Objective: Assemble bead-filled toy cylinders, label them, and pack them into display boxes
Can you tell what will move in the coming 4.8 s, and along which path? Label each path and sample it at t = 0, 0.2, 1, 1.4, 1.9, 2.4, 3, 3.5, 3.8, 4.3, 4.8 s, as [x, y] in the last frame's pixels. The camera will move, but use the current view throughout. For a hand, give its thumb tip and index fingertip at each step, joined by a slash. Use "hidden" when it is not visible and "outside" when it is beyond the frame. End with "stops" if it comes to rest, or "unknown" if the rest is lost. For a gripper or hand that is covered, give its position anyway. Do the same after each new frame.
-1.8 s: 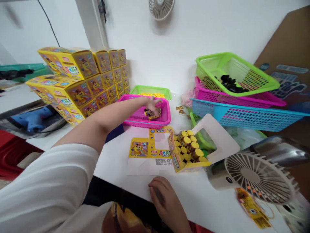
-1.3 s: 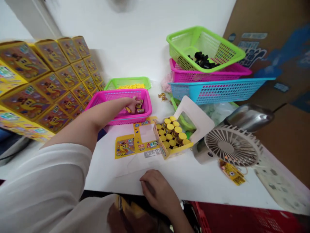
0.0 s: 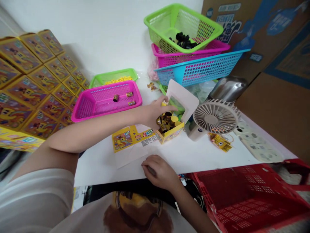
handful of yellow-capped toy cylinders: [165, 118] [164, 115] [157, 117] [157, 117] hidden hidden hidden hidden hidden hidden hidden
left hand: [157, 127]/[176, 111] [159, 123]/[176, 104] [153, 106]/[159, 94] [152, 107]/[159, 101] [169, 115]/[172, 105] [154, 114]/[159, 107] [162, 119]/[168, 113] [168, 124]/[171, 116] [171, 125]/[172, 115] [163, 132]/[169, 118] [156, 126]/[164, 111]
right hand: [144, 167]/[142, 170] [144, 167]/[142, 169] [144, 168]/[142, 170] [144, 169]/[142, 171] [144, 170]/[141, 172] [164, 121]/[168, 120] [175, 123]/[172, 125] [183, 122]/[177, 126] [182, 119]/[172, 123] [170, 120]/[167, 119] [171, 122]/[165, 118]

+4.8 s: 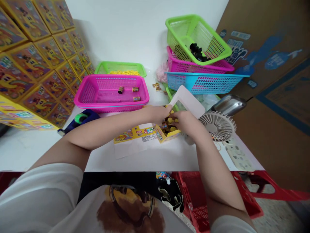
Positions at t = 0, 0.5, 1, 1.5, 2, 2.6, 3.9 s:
left hand: [160, 125]/[168, 112] [164, 125]/[174, 110] [169, 119]/[173, 100] [168, 118]/[170, 103] [161, 106]/[166, 90] [159, 104]/[162, 99] [158, 111]/[160, 112]
right hand: [174, 123]/[168, 119] [174, 124]/[170, 122] [167, 110]/[164, 110] [167, 121]/[165, 112] [162, 123]/[157, 121] [159, 116]/[162, 109] [162, 122]/[162, 116]

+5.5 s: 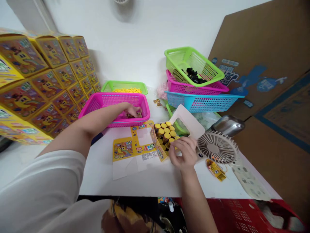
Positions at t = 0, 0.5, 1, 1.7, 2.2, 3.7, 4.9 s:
yellow display box with window lid: [166, 140] [166, 140] [166, 140] [166, 140] [166, 140] [166, 140] [144, 154]
three yellow-capped toy cylinders: hidden [142, 113] [159, 130] [147, 121] [156, 128] [162, 129] hidden
right hand: [173, 145]/[170, 146] [162, 138]/[158, 133] [156, 141]/[156, 133] [165, 142]/[169, 141] [167, 149]/[175, 151] [162, 137]/[167, 132] unknown

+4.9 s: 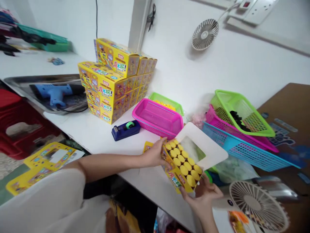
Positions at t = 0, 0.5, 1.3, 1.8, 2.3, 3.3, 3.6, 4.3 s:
yellow display box with window lid: [182, 167] [152, 161] [152, 162] [150, 162] [151, 161] [154, 159] [153, 158] [152, 160]
left hand: [173, 171]/[170, 139] [133, 168]/[137, 148] [129, 170]/[133, 153] [136, 170]/[144, 157] [140, 165]/[146, 158] [141, 164]/[149, 161] [141, 169]/[149, 163] [125, 137]/[124, 127]

